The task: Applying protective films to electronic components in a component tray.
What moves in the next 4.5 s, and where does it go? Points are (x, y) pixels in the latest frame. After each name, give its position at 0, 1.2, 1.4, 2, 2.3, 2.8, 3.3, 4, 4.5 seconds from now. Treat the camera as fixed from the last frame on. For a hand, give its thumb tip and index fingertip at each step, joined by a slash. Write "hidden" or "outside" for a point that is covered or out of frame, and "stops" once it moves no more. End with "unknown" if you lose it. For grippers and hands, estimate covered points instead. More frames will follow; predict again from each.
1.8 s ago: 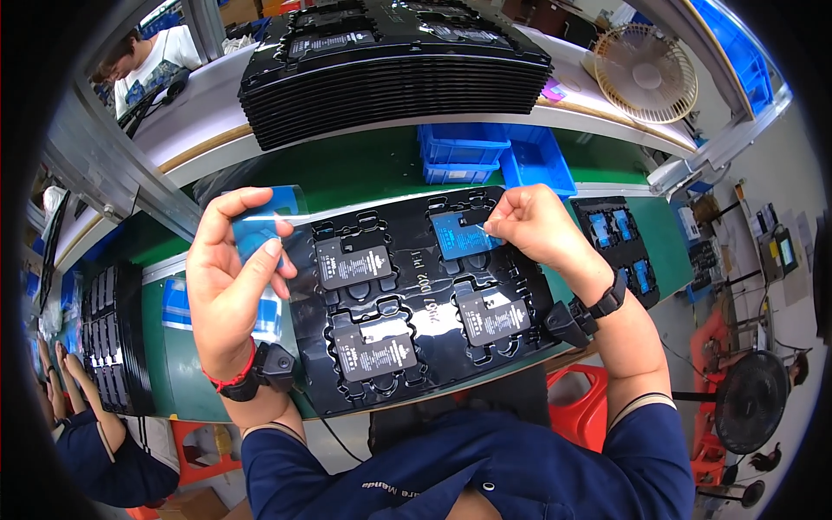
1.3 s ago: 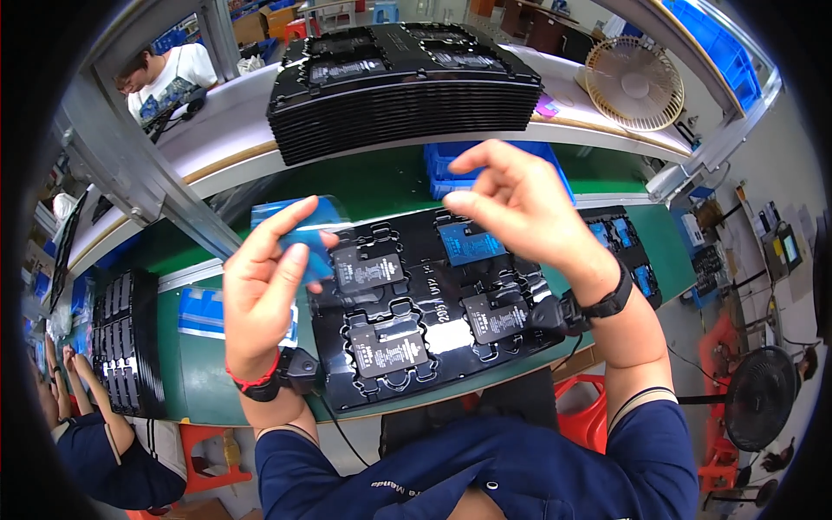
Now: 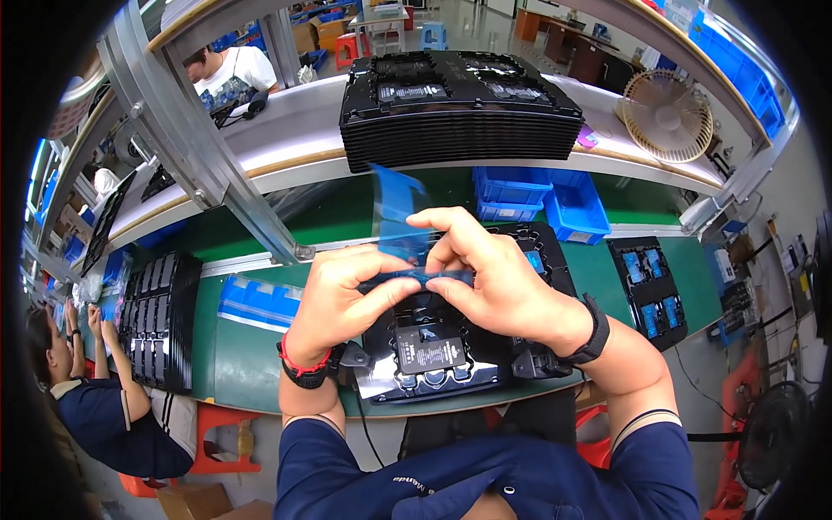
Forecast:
clear film backing sheet: (400, 240) hidden hidden hidden (355, 236) (379, 237) (387, 238) (386, 234) (322, 247)
blue protective film: (429, 276) (532, 330) (531, 330) (527, 333) (525, 333) (516, 325) stops
right hand: (439, 280)/(418, 219) (559, 325)/(570, 328) (559, 325)/(569, 328) (554, 328)/(563, 333) (554, 333)/(561, 329) (466, 251)/(464, 200) (420, 242)/(419, 228) (419, 252)/(399, 187) (450, 228)/(460, 233)

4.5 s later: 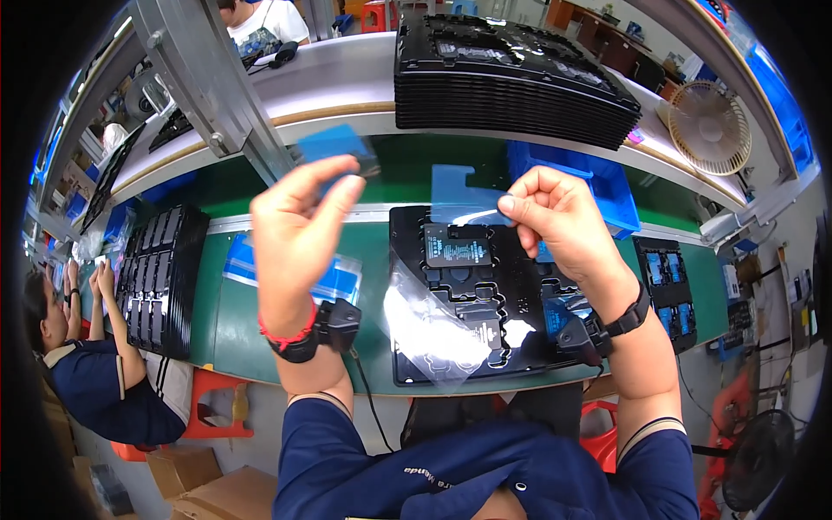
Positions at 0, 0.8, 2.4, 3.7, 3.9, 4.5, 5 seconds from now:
clear film backing sheet: (358, 208) (303, 207) (368, 205) (411, 175) (360, 235) (427, 259) (369, 217)
blue protective film: (465, 198) (453, 246) stops
blue protective film: hidden (269, 164) (348, 164) (527, 162) (486, 188) (460, 243) (463, 326)
left hand: (354, 186)/(351, 163) (276, 181)/(275, 153) (360, 198)/(356, 148) (355, 175)/(372, 159) (356, 170)/(398, 206) (432, 229)/(434, 235) (353, 167)/(362, 154)
right hand: (501, 203)/(510, 209) (485, 240)/(498, 243) (489, 214)/(498, 195) (568, 178)/(557, 181) (528, 221)/(526, 207) (498, 254)/(503, 255) (500, 323)/(512, 330)

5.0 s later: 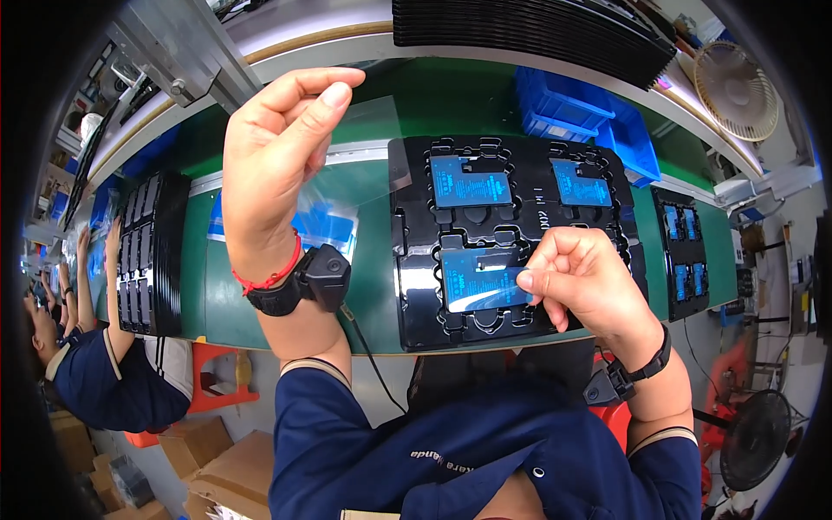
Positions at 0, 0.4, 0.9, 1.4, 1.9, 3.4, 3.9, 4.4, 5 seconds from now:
black component tray: (523, 238) (523, 238) (523, 238) (523, 238) (523, 238) (523, 238) (513, 223) (549, 249) (678, 267)
clear film backing sheet: (364, 149) (367, 154) (372, 157) (378, 160) (385, 163) hidden hidden hidden hidden
blue protective film: (581, 186) (581, 186) (581, 186) (581, 186) (581, 186) (581, 186) (581, 186) (616, 217) (717, 288)
blue protective film: (591, 270) (591, 270) (591, 270) (591, 270) (591, 270) (591, 270) (591, 270) (633, 312) (693, 312)
blue protective film: (469, 183) (469, 183) (469, 183) (469, 183) (469, 183) (469, 183) (469, 183) (518, 183) (709, 229)
blue protective film: (482, 279) (480, 280) (480, 283) (478, 284) (480, 281) (480, 281) (480, 281) (516, 307) (675, 242)
right hand: (523, 275)/(537, 283) (520, 277)/(533, 285) (518, 280)/(533, 288) (516, 286)/(527, 290) (534, 247)/(556, 201) (600, 334)/(593, 338) (650, 334)/(641, 341) (650, 272)/(636, 250) (716, 326)/(718, 314)

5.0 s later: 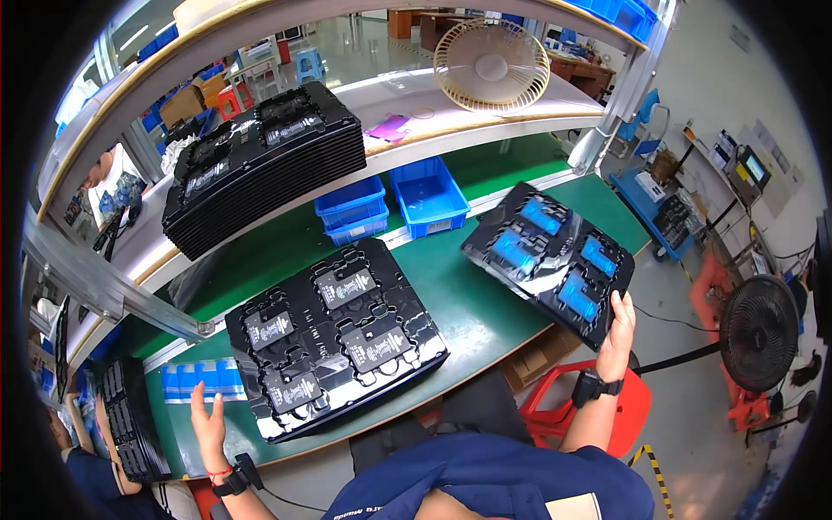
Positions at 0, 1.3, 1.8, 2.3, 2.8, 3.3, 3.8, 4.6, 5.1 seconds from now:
black component tray: (553, 264) (554, 245) (541, 249) stops
clear film backing sheet: hidden (201, 374) (229, 338) (227, 317) (233, 321) (221, 313) (208, 309) stops
blue protective film: (599, 256) (551, 215) (530, 222) stops
blue protective film: (578, 298) (584, 256) (569, 264) stops
blue protective film: (541, 217) (524, 227) (517, 230) (507, 234) stops
blue protective film: (515, 252) (564, 271) (553, 276) (532, 286) stops
blue protective film: hidden hidden hidden (232, 316) (237, 319) (249, 322) (293, 273) (360, 280) (361, 280)
left hand: (217, 397)/(201, 382) (207, 378)/(201, 376) (205, 341)/(204, 325) (213, 333)/(203, 313) (213, 308)/(245, 292) (249, 332)/(244, 313) (226, 324)/(225, 304) (217, 318)/(203, 283) (215, 317)/(202, 283)
right hand: (614, 292)/(613, 278) (588, 278)/(611, 280) (381, 288)/(365, 247) (252, 317)/(243, 297) (255, 318)/(242, 312) (267, 322)/(226, 280) (308, 266)/(316, 263) (369, 268)/(378, 265) (369, 268)/(378, 265)

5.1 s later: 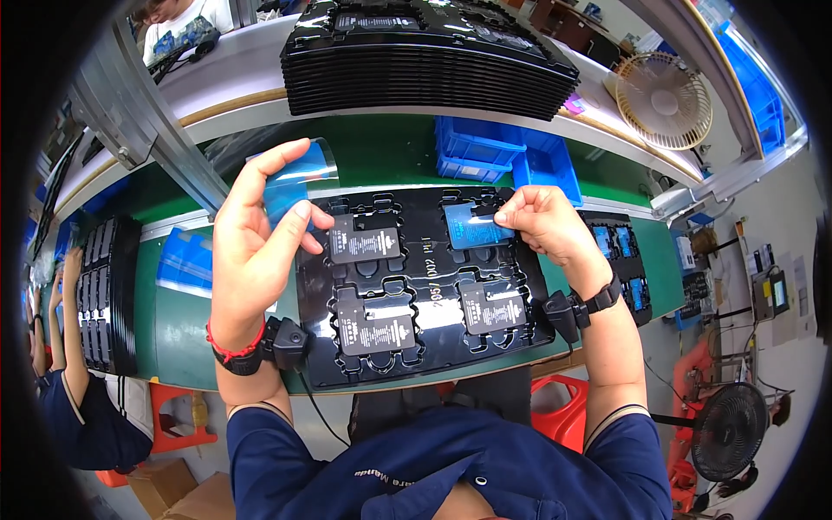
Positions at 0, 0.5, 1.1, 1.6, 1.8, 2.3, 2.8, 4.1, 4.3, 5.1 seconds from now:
clear film backing sheet: (299, 192) (300, 192) (302, 192) (338, 201) (347, 214) (311, 199) (351, 200) (310, 197) (309, 198) (314, 190)
blue protective film: hidden hidden hidden hidden (363, 210) (506, 164) (399, 254) (495, 309) (493, 309) (487, 302)
left hand: (306, 202)/(303, 146) (305, 204)/(302, 146) (303, 194)/(312, 151) (332, 223)/(312, 132) (342, 235)/(358, 203) (336, 217)/(324, 191) (360, 257)/(359, 233) (297, 202)/(307, 181) (296, 203)/(306, 182) (302, 209)/(309, 167)
right hand: (495, 217)/(506, 219) (496, 221)/(504, 222) (498, 219)/(513, 199) (367, 227)/(361, 173) (383, 224)/(382, 202) (486, 182)/(515, 140) (439, 242)/(451, 242) (518, 303)/(525, 303) (516, 303)/(523, 305) (537, 253)/(554, 225)

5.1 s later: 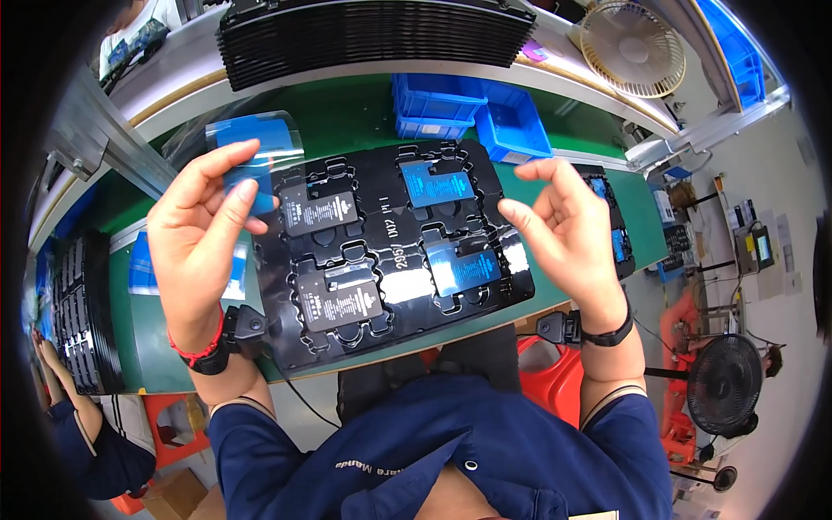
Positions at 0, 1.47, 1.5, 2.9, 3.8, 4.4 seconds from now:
clear film backing sheet: (260, 166) (271, 164) (271, 164) (103, 232) (147, 179) (264, 179)
blue protective film: hidden (301, 187) (301, 188) (335, 208) (331, 207) (304, 230)
left hand: (250, 188)/(253, 144) (268, 190)/(266, 182) (267, 188)/(265, 181) (85, 234)/(75, 207) (141, 194)/(138, 153) (285, 204)/(267, 115)
right hand: (507, 207)/(522, 176) (330, 168)/(336, 145) (334, 162)/(342, 157) (361, 192)/(372, 197) (366, 194)/(369, 148) (312, 189)/(306, 167)

